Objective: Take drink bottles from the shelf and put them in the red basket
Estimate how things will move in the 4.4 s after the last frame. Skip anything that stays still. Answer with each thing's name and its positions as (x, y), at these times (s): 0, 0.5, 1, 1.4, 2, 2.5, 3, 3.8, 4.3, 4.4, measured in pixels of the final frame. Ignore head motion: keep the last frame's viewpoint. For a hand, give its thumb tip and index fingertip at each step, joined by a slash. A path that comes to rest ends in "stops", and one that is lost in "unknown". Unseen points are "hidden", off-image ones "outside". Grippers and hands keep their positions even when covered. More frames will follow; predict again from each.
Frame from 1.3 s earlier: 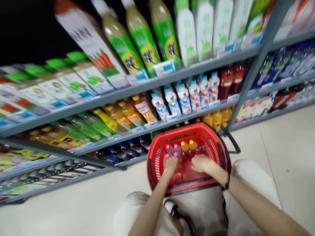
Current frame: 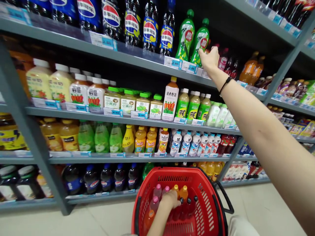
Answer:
green 7up bottle: (201, 43) (205, 41) (196, 116) (189, 186) (177, 186) (184, 188) (185, 191) stops
left hand: (179, 205)/(174, 198) (179, 207)/(175, 198) (181, 197)/(179, 199) (175, 169)/(188, 170) (178, 176)/(179, 169) (189, 179)/(184, 176) (190, 180)/(185, 179) stops
right hand: (202, 51)/(206, 50) (199, 58)/(202, 59) unknown

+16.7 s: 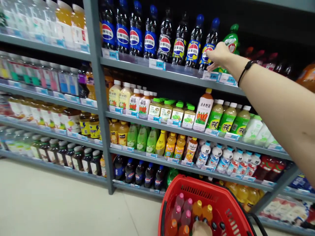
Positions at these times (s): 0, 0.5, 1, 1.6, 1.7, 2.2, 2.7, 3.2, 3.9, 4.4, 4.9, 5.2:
Pepsi bottle with blue and yellow label: (210, 48) (219, 32) (228, 151) (218, 202) (214, 200) (202, 195) (202, 188) (205, 189) (210, 196) outside outside outside
right hand: (208, 46)/(216, 59) (208, 38)/(223, 36) (226, 153)/(222, 151) (215, 206)/(215, 197) (214, 206)/(213, 196) (213, 216)/(201, 220) (211, 210)/(214, 196) (213, 209)/(219, 196) (223, 202)/(221, 225) (227, 213)/(229, 218) (224, 212)/(227, 216) (223, 217)/(226, 218)

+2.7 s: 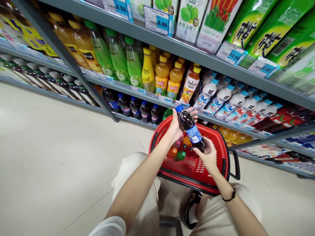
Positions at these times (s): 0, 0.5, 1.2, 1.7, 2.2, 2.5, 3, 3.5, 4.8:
Pepsi bottle with blue and yellow label: (191, 130) (193, 131) (197, 137) (195, 159) (186, 161) (187, 159) stops
left hand: (176, 105)/(193, 110) (174, 107)/(192, 108) (198, 129)/(197, 123) (202, 162)/(200, 154) (190, 163)/(190, 157) (191, 160)/(190, 156) (191, 165)/(191, 160) unknown
right hand: (194, 148)/(201, 138) (196, 147)/(207, 138) (208, 143)/(201, 156) (209, 149)/(210, 152) (207, 149)/(208, 151) (204, 151)/(206, 152) (202, 157)/(202, 156) (201, 159)/(198, 157) (195, 147)/(192, 152)

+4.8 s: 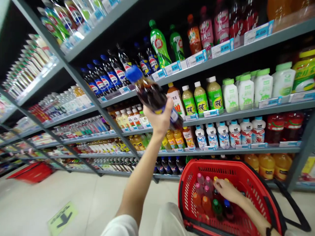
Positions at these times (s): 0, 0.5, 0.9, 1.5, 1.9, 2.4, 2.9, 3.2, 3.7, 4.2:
Pepsi bottle with blue and yellow label: (155, 98) (201, 172) (195, 168) (195, 169) (198, 173) (196, 170) (196, 170) (199, 173) (197, 171) (205, 173)
left hand: (169, 98)/(165, 98) (202, 162)/(201, 162) (193, 160)/(191, 156) (190, 160)/(188, 155) (191, 163)/(190, 157) (189, 159)/(188, 154) (189, 162)/(188, 155) (193, 167)/(193, 158) (188, 159)/(189, 156) (193, 159)/(196, 159)
right hand: (214, 183)/(215, 190) (211, 180)/(207, 188) (205, 180)/(209, 174) (208, 183)/(210, 176) (214, 177)/(209, 191) (206, 189)/(210, 175) (213, 179)/(210, 183) (216, 183)/(213, 193) (214, 175)/(210, 187) (221, 173)/(220, 184)

